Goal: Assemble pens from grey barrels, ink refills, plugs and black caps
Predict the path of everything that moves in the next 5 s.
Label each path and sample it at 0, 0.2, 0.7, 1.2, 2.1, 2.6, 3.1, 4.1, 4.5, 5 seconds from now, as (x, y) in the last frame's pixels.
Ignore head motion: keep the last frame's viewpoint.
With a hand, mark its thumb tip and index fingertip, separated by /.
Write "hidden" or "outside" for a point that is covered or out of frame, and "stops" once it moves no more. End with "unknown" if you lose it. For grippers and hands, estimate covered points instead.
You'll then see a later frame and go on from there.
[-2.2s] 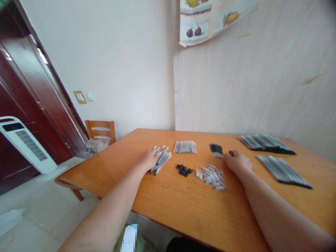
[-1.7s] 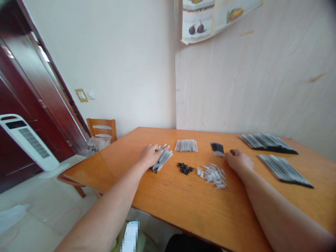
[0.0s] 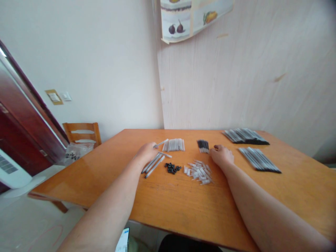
grey translucent pen barrel: (161, 143) (162, 147) (160, 147) (155, 155) (167, 146) (190, 148) (195, 148) (185, 149) (180, 146) (176, 147)
clear pen cap: hidden hidden hidden hidden (174, 142) (198, 142) (200, 143) (208, 142) (201, 157) hidden
left hand: (159, 152)/(158, 150) (161, 154)/(158, 154) (156, 152)/(155, 153) (155, 160)/(153, 155) (166, 149)/(162, 151) (190, 151)/(188, 155) (195, 152)/(195, 158) (187, 148)/(189, 154) (180, 145)/(183, 149) (178, 148)/(180, 147)
right hand: (213, 150)/(215, 148) (213, 150)/(215, 148) (212, 150)/(215, 148) (213, 150)/(215, 148) (212, 145)/(213, 143) (202, 138)/(198, 146) (202, 139)/(203, 147) (207, 140)/(209, 147) (201, 159)/(205, 163) (202, 156)/(203, 160)

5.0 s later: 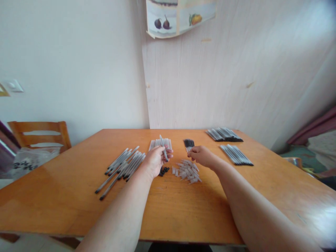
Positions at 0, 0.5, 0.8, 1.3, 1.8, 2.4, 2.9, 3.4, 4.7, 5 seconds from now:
grey translucent pen barrel: (163, 148) (164, 144) (164, 144) (163, 145) (162, 145) (162, 146) (161, 147) (160, 148) (151, 146) (151, 146)
small black end plug: (167, 160) (173, 155) (173, 154) (174, 153) (174, 153) (172, 154) (171, 155) (171, 155) (168, 163) (168, 168)
left hand: (165, 148)/(168, 147) (168, 146)/(168, 145) (167, 145)/(167, 145) (167, 145)/(165, 146) (167, 145)/(165, 147) (166, 144)/(165, 146) (165, 144)/(164, 146) (165, 144)/(164, 147) (157, 144)/(158, 146) (157, 144)/(159, 146)
right hand: (189, 155)/(190, 159) (174, 156)/(175, 164) (174, 154)/(175, 160) (174, 153)/(176, 159) (173, 155)/(175, 157) (173, 155)/(174, 158) (172, 155)/(174, 156) (173, 157)/(173, 158) (170, 162)/(170, 164) (171, 166)/(171, 170)

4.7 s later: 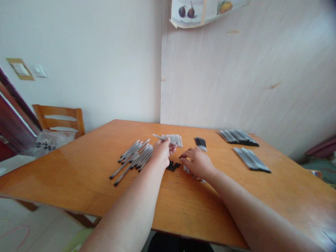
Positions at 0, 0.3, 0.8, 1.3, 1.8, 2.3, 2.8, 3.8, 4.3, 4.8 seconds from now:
grey translucent pen barrel: (163, 139) (164, 139) (168, 140) (163, 138) (158, 135) (162, 135) (163, 135) (168, 137) (166, 138) (164, 138)
small black end plug: (180, 158) (179, 163) (181, 168) stops
black ink refill: hidden hidden (177, 147) (178, 145) (206, 137) (205, 144) stops
right hand: (182, 158)/(181, 160) (182, 162)/(181, 165) (184, 154)/(183, 154) (190, 150)/(189, 152) (212, 144)/(212, 147) (209, 147)/(209, 150) (207, 147)/(207, 151) (212, 145)/(209, 149) stops

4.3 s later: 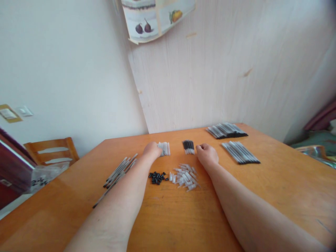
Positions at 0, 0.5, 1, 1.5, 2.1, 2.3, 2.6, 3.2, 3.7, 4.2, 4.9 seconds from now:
grey translucent pen barrel: hidden hidden hidden (135, 176) (152, 166) (168, 158) (172, 159) (176, 157) (169, 159) (161, 162) (159, 153)
clear pen cap: hidden hidden hidden (142, 166) (158, 152) (175, 150) (177, 152) (181, 150) (192, 146) (192, 158) hidden
small black end plug: hidden hidden hidden hidden (146, 185) hidden hidden hidden hidden (161, 177) (169, 163)
left hand: (159, 151)/(158, 151) (159, 149)/(158, 150) (141, 157)/(140, 158) (138, 172)/(136, 175) (154, 161)/(153, 164) (172, 158)/(171, 159) (174, 157)/(174, 158) (178, 155)/(178, 162) (170, 156)/(173, 159) (162, 157)/(166, 155) (162, 153)/(161, 151)
right hand: (198, 147)/(198, 150) (199, 147)/(198, 150) (199, 147)/(199, 150) (198, 147)/(199, 150) (192, 141)/(191, 146) (181, 143)/(178, 149) (177, 149)/(178, 153) (180, 145)/(182, 149) (192, 146)/(193, 150) (192, 157)/(196, 163) (170, 165)/(174, 172)

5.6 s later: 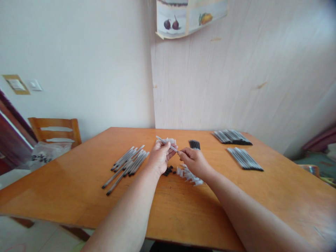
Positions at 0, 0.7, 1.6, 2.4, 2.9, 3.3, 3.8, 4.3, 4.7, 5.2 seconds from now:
grey translucent pen barrel: (168, 145) (169, 145) (168, 146) (167, 147) (160, 146) (159, 146) (160, 146) (163, 147) (149, 144) (154, 144)
small black end plug: (179, 153) (180, 152) (179, 152) (179, 153) (178, 155) (174, 169) (174, 172) hidden hidden hidden
black ink refill: hidden hidden hidden hidden hidden hidden hidden (172, 152) (174, 148) (201, 142)
left hand: (172, 143)/(168, 144) (174, 145)/(172, 145) (173, 145)/(172, 146) (173, 146)/(171, 146) (166, 144)/(166, 146) (164, 143)/(164, 145) (165, 143)/(164, 146) (169, 144)/(168, 146) (155, 140)/(154, 144) (158, 143)/(158, 146)
right hand: (180, 153)/(180, 159) (180, 153)/(182, 155) (181, 153)/(181, 157) (181, 154)/(181, 156) (179, 157)/(179, 158) (175, 168)/(175, 169) (176, 165)/(177, 168) (181, 155)/(180, 157) (190, 152)/(188, 154) (207, 147)/(206, 150)

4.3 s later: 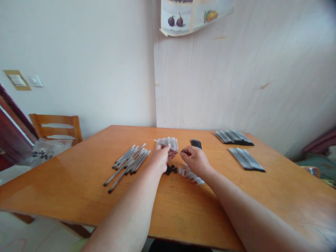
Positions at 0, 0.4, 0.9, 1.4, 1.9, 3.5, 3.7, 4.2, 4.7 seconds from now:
grey translucent pen barrel: (165, 146) (151, 142) (155, 142) (156, 143) (156, 143) hidden hidden hidden (160, 143)
black ink refill: (174, 150) (176, 147) (203, 141) (201, 147) stops
left hand: (171, 143)/(170, 145) (157, 139)/(156, 142) (160, 141)/(160, 144) (161, 142)/(161, 145) (161, 142)/(161, 145) (167, 143)/(166, 144) (166, 144)/(165, 145) (166, 143)/(165, 145) (162, 140)/(162, 143)
right hand: (183, 154)/(182, 156) (192, 151)/(190, 153) (209, 147)/(208, 150) (205, 151)/(205, 153) (203, 152)/(203, 154) (205, 149)/(203, 152) stops

